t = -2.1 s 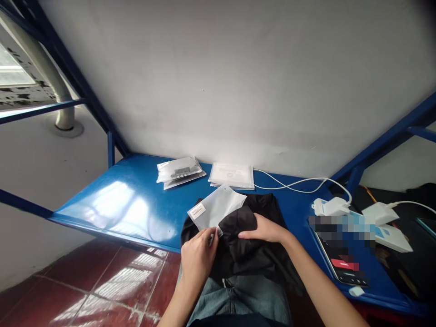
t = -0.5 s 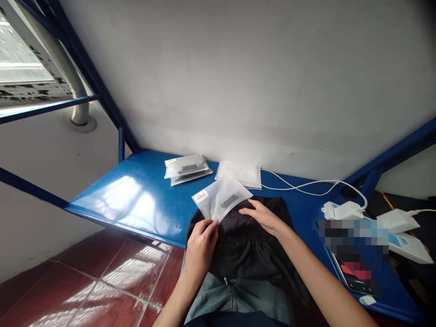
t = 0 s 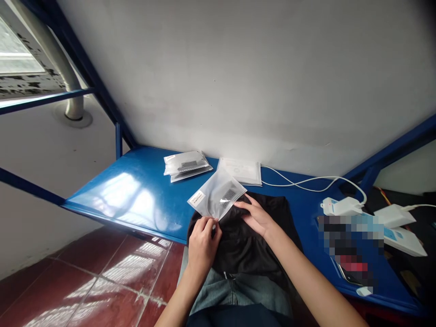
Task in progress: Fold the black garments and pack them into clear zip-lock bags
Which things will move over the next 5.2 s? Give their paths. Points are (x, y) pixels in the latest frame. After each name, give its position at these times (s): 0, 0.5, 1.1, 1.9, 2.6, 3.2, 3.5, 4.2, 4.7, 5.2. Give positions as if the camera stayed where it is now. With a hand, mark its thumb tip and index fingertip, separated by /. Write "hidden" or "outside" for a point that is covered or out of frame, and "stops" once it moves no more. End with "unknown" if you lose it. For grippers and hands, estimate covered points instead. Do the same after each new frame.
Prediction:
clear zip-lock bag: (217, 194) (212, 194) (206, 201) (222, 200) (231, 205) (230, 202) (225, 200) (227, 196) (229, 204) (238, 208)
black garment: (227, 204) (216, 199) (210, 203) (224, 202) hidden hidden hidden hidden hidden hidden
left hand: (216, 224)/(219, 222) (214, 223)/(217, 224) (216, 225)/(220, 229) (220, 228)/(220, 233) (221, 235)/(222, 235) (213, 227)/(217, 223) (207, 224)/(213, 221) (206, 220)/(207, 224) (201, 220)/(201, 225) (232, 224)/(248, 212)
right hand: (233, 203)/(232, 192) (225, 198)/(224, 189) (217, 198)/(216, 188) (228, 198)/(232, 187) (260, 221)/(257, 208) (254, 220)/(250, 215) (253, 211)/(245, 208) (212, 220)/(211, 220) (253, 215)/(254, 221) (265, 223)/(267, 231)

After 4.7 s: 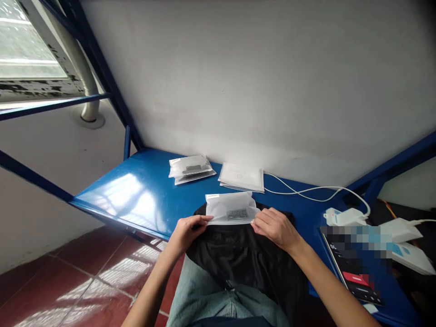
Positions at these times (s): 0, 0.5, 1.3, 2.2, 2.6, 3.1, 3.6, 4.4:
clear zip-lock bag: (231, 209) (240, 214) (237, 210) (230, 195) (184, 166) (189, 163) stops
black garment: (242, 254) (242, 254) (242, 254) (242, 254) (242, 254) (242, 254) (248, 238) (248, 235)
left hand: (204, 224)/(203, 229) (234, 230)/(250, 218) (234, 211)/(230, 197) (212, 189)/(219, 178) (173, 166)/(177, 158) (182, 168)/(184, 158) (241, 221)/(242, 205) (232, 213)/(236, 215)
right hand: (255, 220)/(256, 227) (267, 230)/(268, 238) (242, 219)/(242, 202) (228, 201)/(231, 184) (177, 168)/(178, 162) (198, 163)/(203, 155) (263, 222)/(267, 206) (299, 236)/(282, 229)

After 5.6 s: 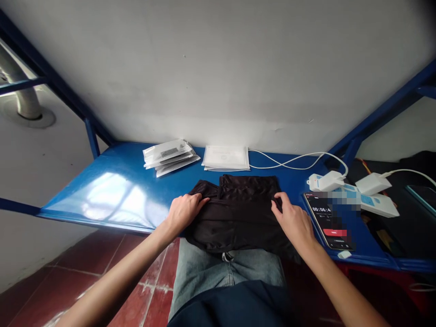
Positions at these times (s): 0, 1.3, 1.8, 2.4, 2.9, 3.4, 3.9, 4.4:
clear zip-lock bag: (226, 157) (226, 157) (226, 157) (226, 157) (226, 157) (226, 157) (225, 158) (221, 206)
black garment: (235, 218) (240, 212) (253, 219) (272, 218) (237, 219) (238, 231) stops
left hand: (206, 199)/(198, 203) (235, 210)/(241, 197) (196, 208)/(196, 196) (269, 213)/(271, 198) (220, 211)/(221, 193) (213, 169)/(215, 162) (215, 159)/(215, 160) (221, 230)/(226, 227)
right hand: (275, 203)/(277, 197) (250, 223)/(238, 202) (224, 207)/(211, 185) (286, 209)/(274, 194) (244, 214)/(239, 199) (237, 170)/(234, 163) (232, 165)/(230, 165) (250, 221)/(239, 215)

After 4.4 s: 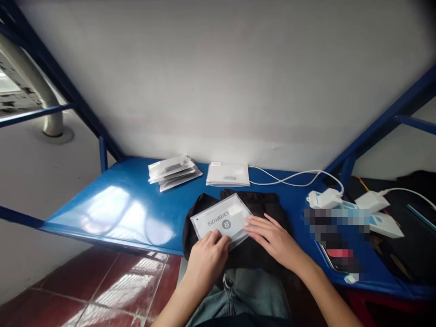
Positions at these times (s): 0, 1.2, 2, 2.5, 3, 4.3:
clear zip-lock bag: (223, 222) (217, 210) (217, 210) (219, 211) (223, 207) (223, 210)
black garment: (244, 249) (266, 238) (254, 238) (244, 238) (243, 230) (223, 217)
left hand: (223, 247)/(228, 244) (228, 227)/(232, 223) (228, 230)/(231, 222) (224, 248)/(225, 245) (222, 242)/(223, 242) (220, 243)/(221, 245)
right hand: (251, 238)/(241, 232) (254, 228)/(243, 206) (235, 217)/(233, 209) (235, 231)/(231, 210) (241, 232)/(241, 200) (235, 215)/(238, 197)

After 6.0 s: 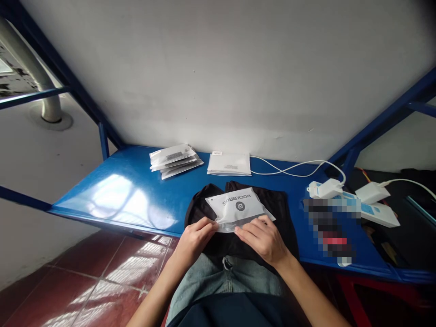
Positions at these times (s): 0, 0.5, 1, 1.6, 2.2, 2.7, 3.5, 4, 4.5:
clear zip-lock bag: (239, 209) (230, 211) (230, 211) (228, 210) (237, 214) (229, 212) (167, 151) (169, 152) (173, 151)
black garment: (235, 245) (235, 245) (235, 245) (235, 245) (235, 245) (235, 245) (235, 245) (235, 245) (247, 220)
left hand: (210, 229)/(217, 229) (195, 217)/(208, 216) (223, 211)/(221, 194) (225, 212)/(221, 196) (210, 210)/(213, 198) (214, 218)/(207, 195) (162, 153)/(163, 145) (176, 159)/(177, 148) (237, 224)/(241, 207)
right hand: (243, 230)/(239, 232) (260, 230)/(254, 222) (232, 212)/(232, 194) (231, 207)/(232, 192) (251, 206)/(257, 192) (244, 213)/(243, 204) (169, 149)/(168, 145) (183, 155)/(181, 145) (256, 219)/(256, 202)

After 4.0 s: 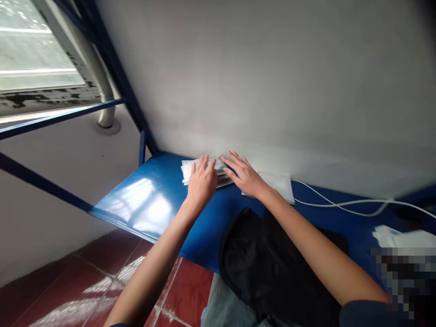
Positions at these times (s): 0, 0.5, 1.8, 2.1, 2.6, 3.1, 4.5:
black garment: (272, 268) (299, 268) (303, 270) (291, 265) (289, 260) (289, 261) (281, 260)
left hand: (218, 176)/(219, 164) (288, 268)/(292, 246) (277, 252)/(286, 245) (289, 247)/(288, 226) (265, 238)/(264, 216) (251, 301)/(272, 273) (254, 249)/(255, 226)
right hand: (228, 173)/(224, 161) (314, 268)/(310, 243) (364, 289)/(331, 267) (295, 250)/(293, 226) (324, 256)/(320, 231) outside/(343, 298) (304, 268)/(301, 240)

